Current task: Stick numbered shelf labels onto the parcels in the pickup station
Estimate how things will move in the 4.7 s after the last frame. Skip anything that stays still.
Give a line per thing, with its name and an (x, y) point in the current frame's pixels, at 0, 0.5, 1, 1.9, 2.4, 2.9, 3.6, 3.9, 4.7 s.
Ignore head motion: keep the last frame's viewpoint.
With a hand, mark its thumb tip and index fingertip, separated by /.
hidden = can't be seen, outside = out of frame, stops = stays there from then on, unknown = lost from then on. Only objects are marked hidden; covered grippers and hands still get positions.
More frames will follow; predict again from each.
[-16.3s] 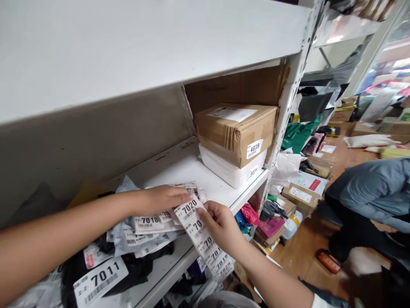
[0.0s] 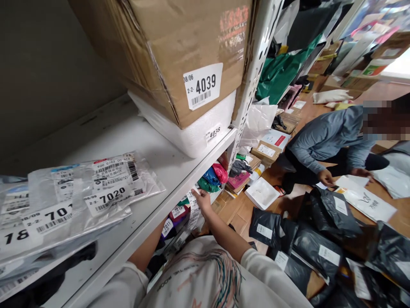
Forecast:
strip of numbered labels: (194, 209) (204, 217) (211, 204) (207, 203) (208, 204) (226, 210) (210, 201) (210, 199) (218, 212)
right hand: (193, 189)/(195, 195) (207, 206)/(206, 207) (216, 198)/(214, 197) (210, 189)/(208, 190) (210, 193)/(210, 196) (228, 201)/(225, 201) (211, 182)/(209, 185) (211, 181)/(212, 188) (218, 200)/(217, 203)

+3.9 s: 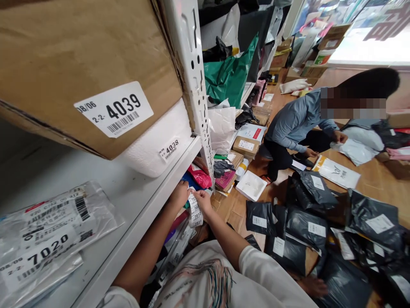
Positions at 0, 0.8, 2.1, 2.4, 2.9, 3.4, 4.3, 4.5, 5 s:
strip of numbered labels: (195, 210) (205, 221) (206, 192) (205, 193) (204, 193) (203, 193) (212, 209) (216, 200) (200, 240)
left hand: (190, 188)/(188, 188) (192, 177)/(197, 166) (200, 182)/(198, 187) (199, 182)/(198, 184) (198, 181)/(198, 183) (199, 182)/(197, 183) (198, 179)/(201, 177) (199, 185)/(203, 180) (198, 236)/(196, 243)
right hand: (193, 190)/(196, 197) (203, 208)/(204, 211) (210, 186)/(207, 186) (207, 185)/(205, 187) (206, 184)/(203, 185) (205, 184)/(204, 187) (212, 195)/(216, 202) (218, 199)/(218, 201) (203, 236)/(204, 232)

